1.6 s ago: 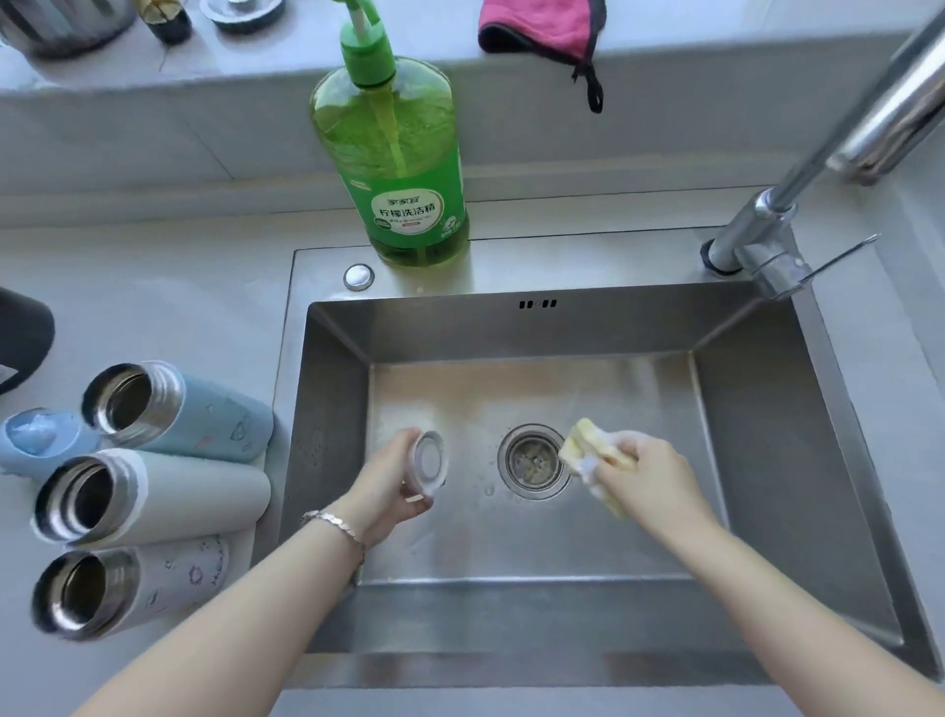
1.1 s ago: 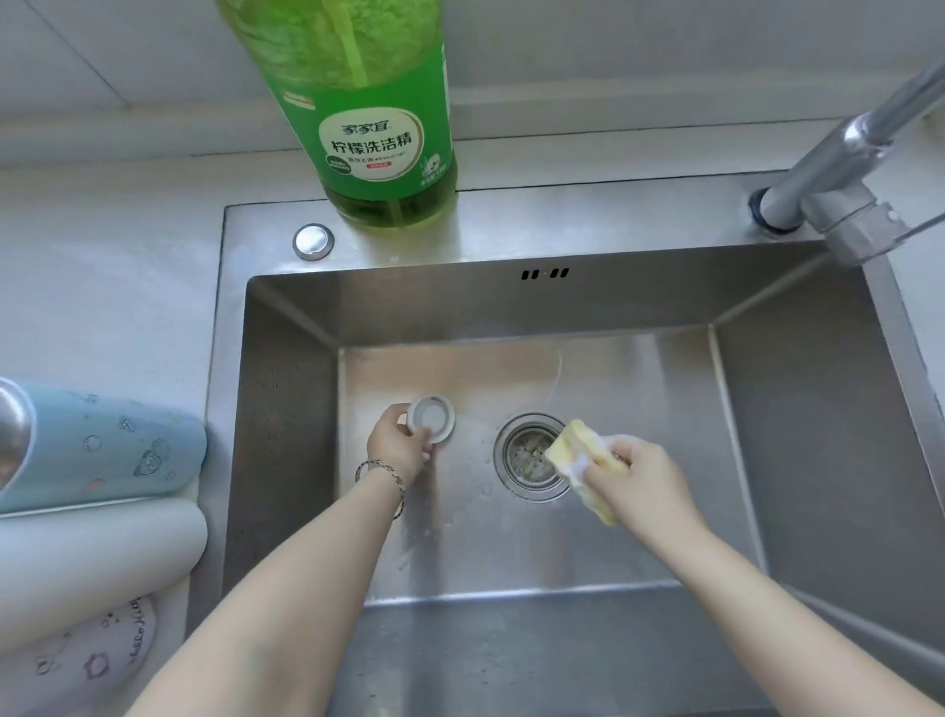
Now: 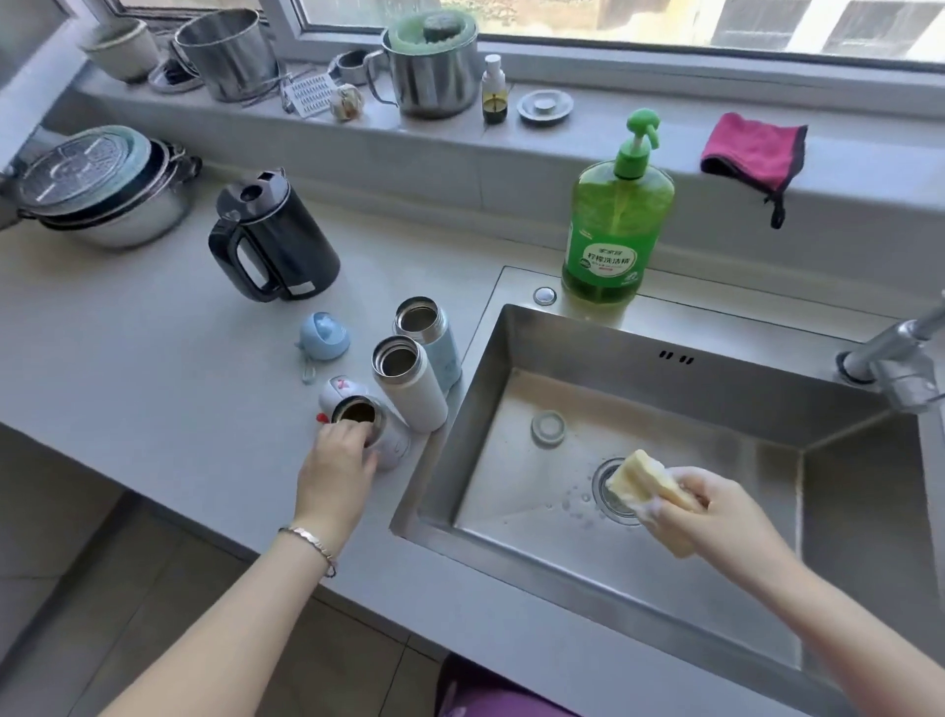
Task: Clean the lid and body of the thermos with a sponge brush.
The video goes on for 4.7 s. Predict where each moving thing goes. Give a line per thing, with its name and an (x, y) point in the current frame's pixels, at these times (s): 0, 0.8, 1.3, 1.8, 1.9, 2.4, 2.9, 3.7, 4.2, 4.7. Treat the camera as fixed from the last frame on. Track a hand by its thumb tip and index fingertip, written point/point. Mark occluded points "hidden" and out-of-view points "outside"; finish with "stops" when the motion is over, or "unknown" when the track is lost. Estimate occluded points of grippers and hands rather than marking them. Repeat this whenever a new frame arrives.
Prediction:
yellow sponge brush with blue handle: (653, 495) (762, 484) (766, 450) (763, 457) (781, 473) (806, 473) (868, 535) (775, 477) (773, 472) (842, 547)
white cartoon-patterned thermos body: (375, 433) (664, 496) (674, 497) (667, 506) (668, 503) (669, 482) (685, 474) (652, 494) (672, 523) (637, 494)
left hand: (367, 461)/(366, 448) (702, 497)/(670, 503) (707, 500)/(708, 500) (694, 519)/(695, 514) (688, 511)/(689, 504) (699, 499)/(708, 485) (689, 484)/(705, 463) (707, 519)/(677, 518) (725, 536)/(660, 534) (681, 513)/(643, 504)
right hand: (648, 510)/(642, 498) (760, 488)/(724, 470) (739, 452)/(709, 449) (742, 467)/(730, 474) (761, 471)/(748, 491) (779, 465)/(757, 463) (832, 489)/(807, 452) (744, 468)/(734, 483) (755, 481)/(738, 508) (849, 464)/(782, 497)

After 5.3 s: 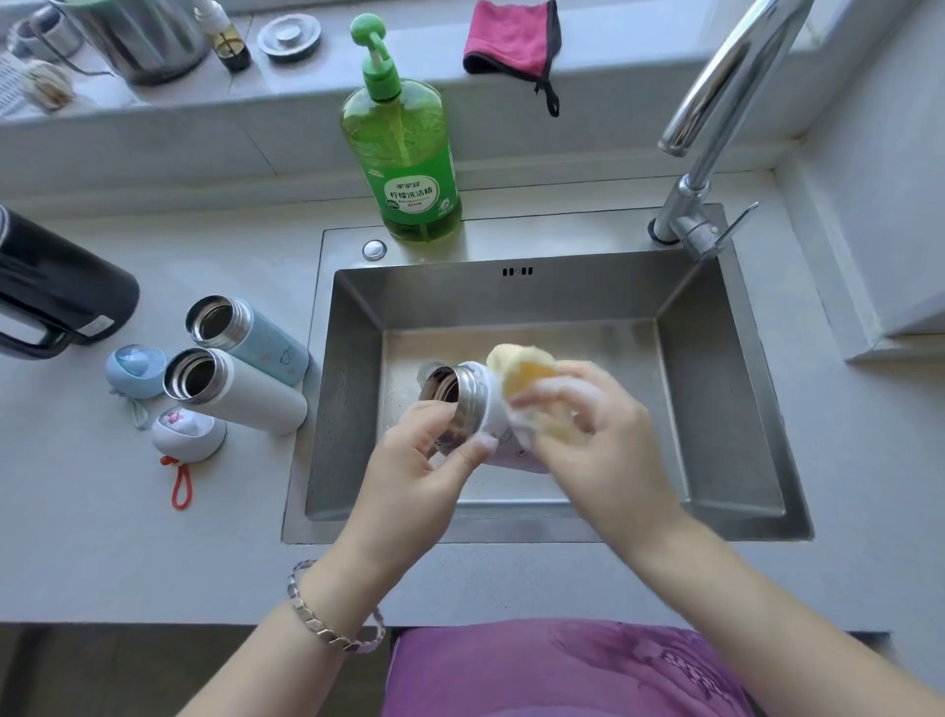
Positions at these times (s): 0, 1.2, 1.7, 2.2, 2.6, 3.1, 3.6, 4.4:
yellow sponge brush with blue handle: (534, 387) (556, 390) (531, 386) (519, 375) (525, 385) (528, 380) (562, 350) (510, 417)
white cartoon-patterned thermos body: (490, 414) (476, 413) (483, 414) (496, 424) (493, 432) (497, 432) (528, 420) (475, 413)
left hand: (499, 435)/(482, 443) (475, 428)/(473, 433) (477, 441)/(479, 439) (480, 464)/(463, 470) (465, 465)/(455, 473) (466, 466)/(454, 477) (489, 465)/(473, 469) (472, 424)/(468, 436)
right hand: (510, 411)/(503, 400) (577, 441)/(552, 392) (563, 425)/(533, 399) (556, 406)/(525, 390) (564, 403)/(524, 396) (571, 414)/(535, 398) (575, 380)/(546, 389) (546, 447)/(532, 461)

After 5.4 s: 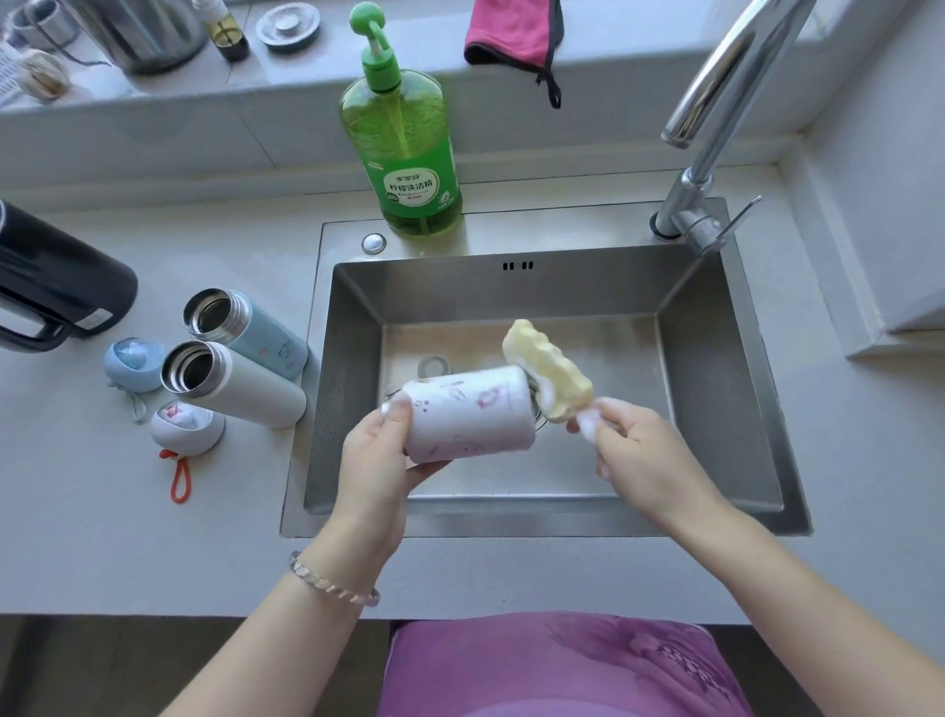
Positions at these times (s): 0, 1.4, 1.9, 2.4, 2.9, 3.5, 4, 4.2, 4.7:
yellow sponge brush with blue handle: (561, 381) (531, 399) (558, 370) (533, 385) (524, 397) (530, 367) (522, 387) (531, 395) (536, 376)
white cartoon-patterned thermos body: (465, 415) (465, 419) (459, 394) (468, 410) (449, 398) (497, 433) (466, 419) (463, 410) (491, 423)
left hand: (402, 392)/(432, 401) (497, 464)/(458, 370) (491, 445)/(452, 351) (500, 461)/(463, 364) (487, 444)/(447, 357) (513, 488)/(495, 387) (499, 468)/(471, 376) (492, 464)/(463, 371) (505, 478)/(482, 373)
right hand: (581, 411)/(579, 437) (589, 439)/(540, 423) (592, 415)/(561, 395) (565, 429)/(528, 408) (563, 435)/(526, 421) (565, 413)/(526, 401) (556, 431)/(515, 408) (561, 437)/(523, 416) (568, 421)/(529, 400)

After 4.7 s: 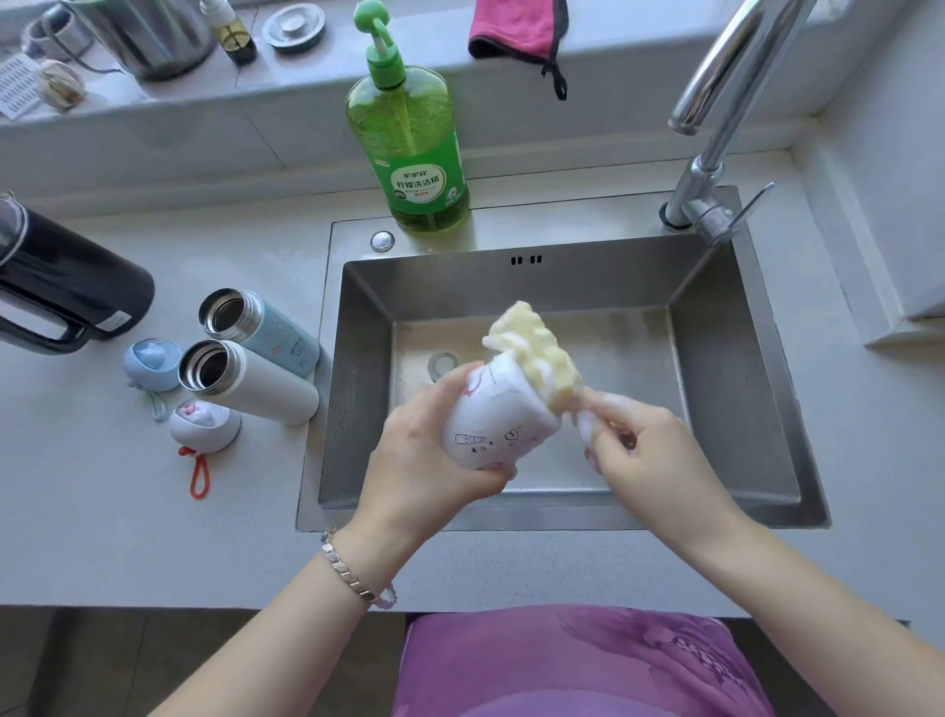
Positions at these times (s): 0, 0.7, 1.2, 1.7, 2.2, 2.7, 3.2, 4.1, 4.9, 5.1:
yellow sponge brush with blue handle: (543, 367) (548, 372) (557, 359) (532, 357) (541, 384) (562, 375) (542, 381) (549, 383) (591, 382) (570, 448)
white cartoon-patterned thermos body: (499, 414) (523, 438) (494, 374) (483, 424) (472, 413) (488, 425) (463, 408) (446, 373) (456, 399) (471, 435)
left hand: (514, 469)/(489, 365) (516, 492)/(511, 389) (527, 380)/(507, 346) (527, 445)/(493, 396) (503, 458)/(468, 370) (485, 478)/(472, 375) (475, 458)/(459, 358) (491, 410)/(442, 340) (475, 449)/(453, 357) (468, 486)/(475, 386)
right hand: (576, 411)/(537, 390) (529, 413)/(522, 424) (546, 373)/(524, 390) (579, 395)/(547, 385) (582, 416)/(560, 413) (603, 407)/(596, 419) (589, 404)/(572, 413) (569, 414)/(596, 458) (623, 419)/(609, 443) (603, 448)/(595, 465)

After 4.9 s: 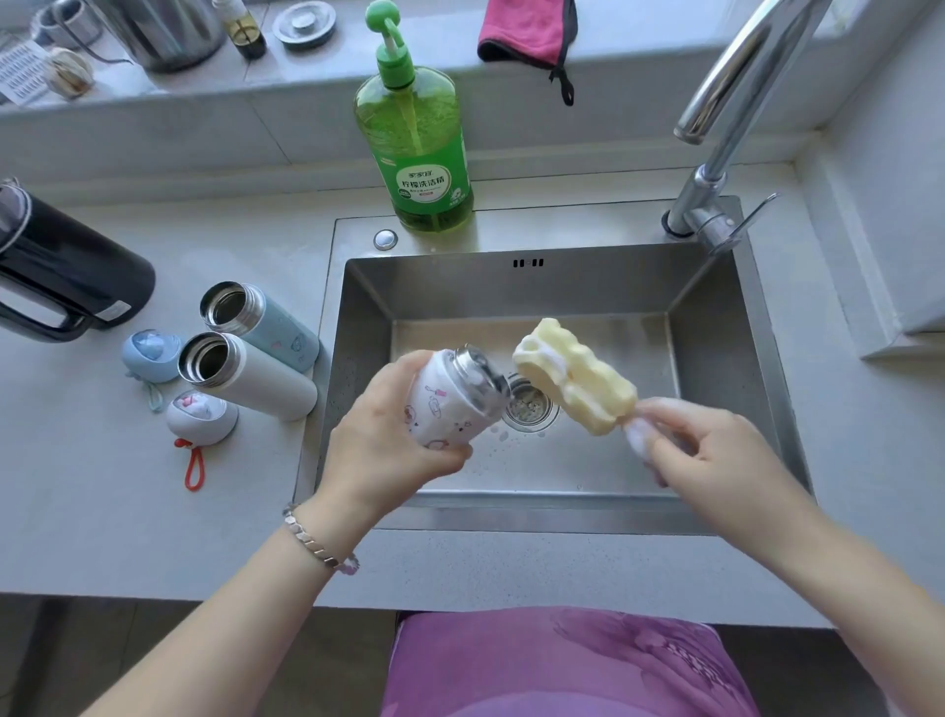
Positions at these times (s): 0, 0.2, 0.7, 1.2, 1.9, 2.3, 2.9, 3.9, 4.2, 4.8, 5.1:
yellow sponge brush with blue handle: (591, 386) (568, 451) (535, 438) (541, 420) (537, 437) (518, 422) (514, 415) (513, 444) (523, 437) (518, 453) (519, 435)
white cartoon-patterned thermos body: (456, 399) (470, 435) (475, 454) (480, 435) (464, 448) (462, 442) (463, 432) (471, 450) (480, 461) (467, 458) (479, 468)
left hand: (473, 449)/(454, 357) (466, 486)/(475, 387) (463, 505)/(482, 402) (458, 481)/(481, 385) (454, 491)/(469, 401) (497, 504)/(468, 391) (478, 476)/(463, 383) (490, 494)/(477, 397) (500, 506)/(481, 407) (490, 500)/(470, 413) (496, 517)/(492, 416)
right hand: (621, 424)/(607, 448) (601, 452)/(592, 469) (553, 441)/(554, 459) (554, 412)/(574, 438) (592, 452)/(556, 459) (547, 409)/(560, 393) (550, 429)/(544, 406) (530, 426)/(519, 426) (534, 394)/(510, 391) (534, 419)/(533, 459) (532, 408)/(526, 425)

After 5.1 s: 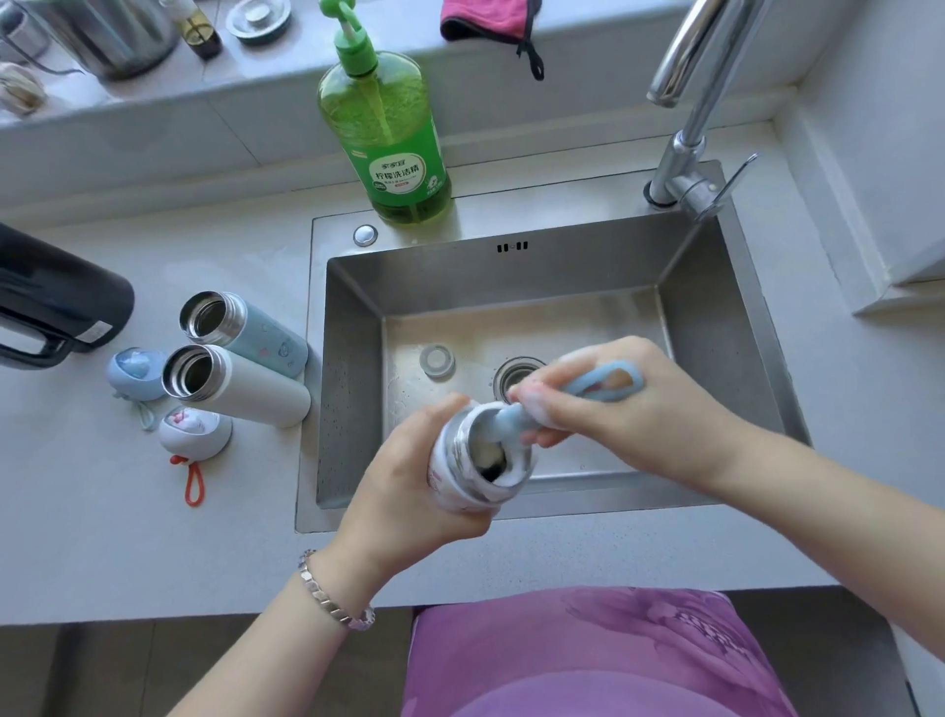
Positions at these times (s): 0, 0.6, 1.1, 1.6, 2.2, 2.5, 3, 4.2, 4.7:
yellow sponge brush with blue handle: (512, 421) (492, 427) (497, 442) (514, 416) (510, 437) (505, 433) (540, 358) (472, 354) (465, 347)
white cartoon-patterned thermos body: (475, 458) (470, 450) (458, 431) (464, 433) (453, 437) (457, 455) (408, 411) (402, 416) (360, 439)
left hand: (498, 506)/(484, 404) (489, 494)/(473, 395) (471, 476)/(461, 382) (483, 472)/(466, 380) (478, 478)/(452, 386) (469, 496)/(456, 405) (422, 451)/(417, 394) (404, 432)/(400, 400) (232, 410)/(221, 415)
right hand: (522, 393)/(518, 411) (498, 402)/(497, 422) (505, 428)/(499, 447) (553, 378)/(537, 395) (554, 408)/(538, 430) (530, 431)/(529, 445) (587, 331)/(576, 346) (537, 362)/(513, 356) (506, 410)/(501, 406)

